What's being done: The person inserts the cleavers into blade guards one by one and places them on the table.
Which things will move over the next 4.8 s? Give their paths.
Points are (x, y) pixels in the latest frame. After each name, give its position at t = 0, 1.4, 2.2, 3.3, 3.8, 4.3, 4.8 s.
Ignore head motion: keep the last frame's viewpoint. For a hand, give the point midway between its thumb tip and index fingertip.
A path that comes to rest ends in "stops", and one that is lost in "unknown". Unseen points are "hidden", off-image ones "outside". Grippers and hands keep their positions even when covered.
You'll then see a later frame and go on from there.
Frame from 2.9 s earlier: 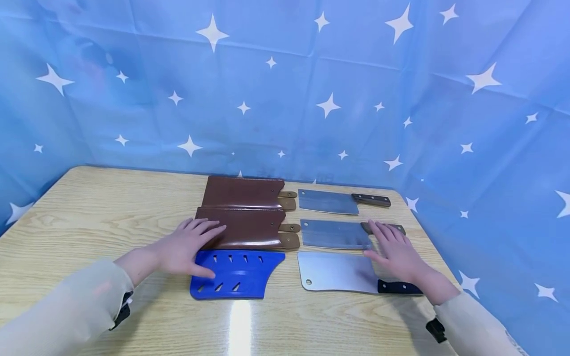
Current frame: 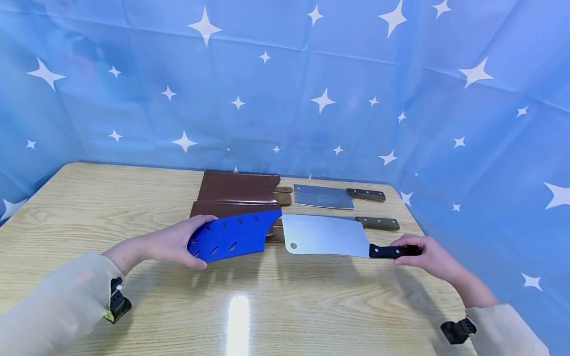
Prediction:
blue plastic blade guard: (232, 236) (234, 237) (234, 237) (242, 244) (242, 244) (249, 250) (248, 251)
cleaver with black handle: (353, 239) (352, 238) (349, 238) (323, 244) (317, 241) (297, 252) (289, 251)
left hand: (221, 241) (222, 243) (222, 241) (230, 245) (230, 248) (236, 253) (237, 254)
right hand: (399, 255) (399, 254) (393, 255) (369, 255) (363, 252) (343, 263) (334, 257)

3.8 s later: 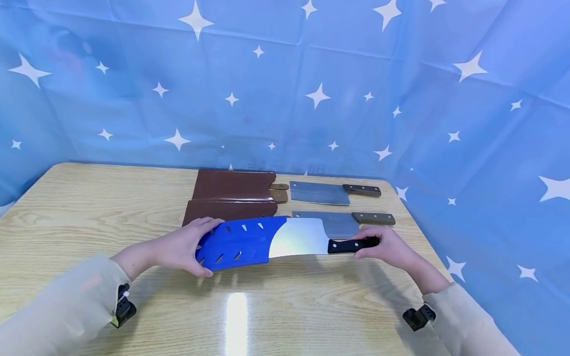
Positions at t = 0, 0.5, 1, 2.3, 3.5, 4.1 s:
blue plastic blade guard: (238, 243) (245, 249) (245, 250) (237, 269) stops
cleaver with black handle: (313, 238) (294, 249) (286, 249) (280, 272) stops
left hand: (226, 247) (232, 252) (233, 254) (227, 268) (213, 213) (214, 222)
right hand: (359, 249) (340, 260) (331, 254) (330, 277) (374, 211) (376, 220)

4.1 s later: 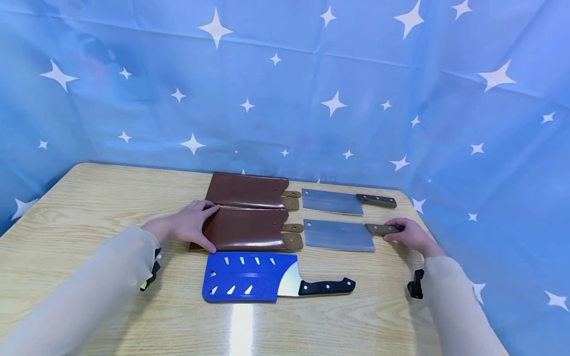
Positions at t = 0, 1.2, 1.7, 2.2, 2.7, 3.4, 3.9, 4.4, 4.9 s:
brown leather blade sheath: (246, 229) (247, 230) (250, 222) (252, 221) (256, 222) (260, 219) (265, 217) (269, 215) (270, 215)
cleaver with light wooden handle: (356, 234) (369, 227) (360, 226) (356, 227) (348, 224) (327, 220) (318, 218) (316, 216) (317, 210)
left hand: (226, 227) (222, 227) (227, 222) (230, 221) (234, 221) (239, 217) (243, 215) (247, 213) (250, 213)
right hand: (390, 232) (410, 228) (401, 225) (397, 225) (387, 220) (366, 213) (353, 211) (345, 209) (336, 208)

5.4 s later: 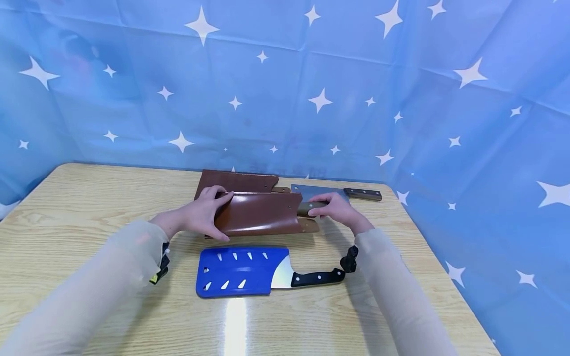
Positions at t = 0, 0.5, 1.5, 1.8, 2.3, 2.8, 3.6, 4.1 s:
cleaver with light wooden handle: (302, 210) (298, 215) (295, 220) stops
brown leather blade sheath: (240, 183) (240, 183) (240, 183) (240, 183) (240, 183) (242, 179) (230, 178) (229, 178)
cleaver with dark wooden handle: (342, 192) (342, 192) (342, 192) (342, 192) (342, 192) (342, 192) (329, 187) (329, 187)
left hand: (238, 215) (237, 221) (228, 211) (227, 194) (232, 177) (238, 181) (215, 188) (214, 188)
right hand: (314, 207) (314, 216) (314, 212) (324, 204) (346, 193) (366, 187) (365, 198) (368, 201)

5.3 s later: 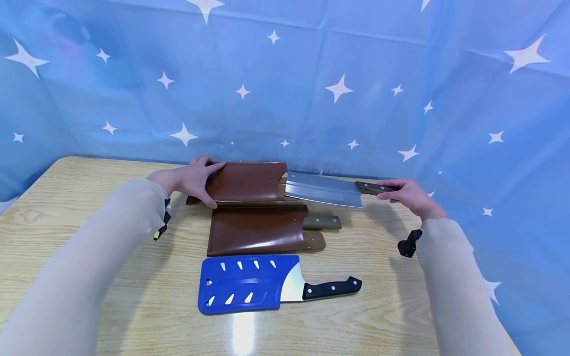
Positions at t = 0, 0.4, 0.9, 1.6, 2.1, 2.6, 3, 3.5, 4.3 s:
brown leather blade sheath: (240, 183) (244, 184) (249, 187) (253, 187) (256, 188) (262, 186) (262, 184) (266, 182) (272, 181)
cleaver with dark wooden handle: (347, 192) (341, 191) (334, 189) (320, 187) (312, 188) (309, 187) (308, 186) (310, 178) (313, 178)
left hand: (228, 183) (232, 184) (236, 186) (239, 186) (243, 185) (248, 184) (249, 182) (253, 181) (261, 183)
right hand: (384, 189) (378, 188) (371, 185) (357, 182) (348, 182) (339, 180) (336, 180) (329, 178) (328, 173)

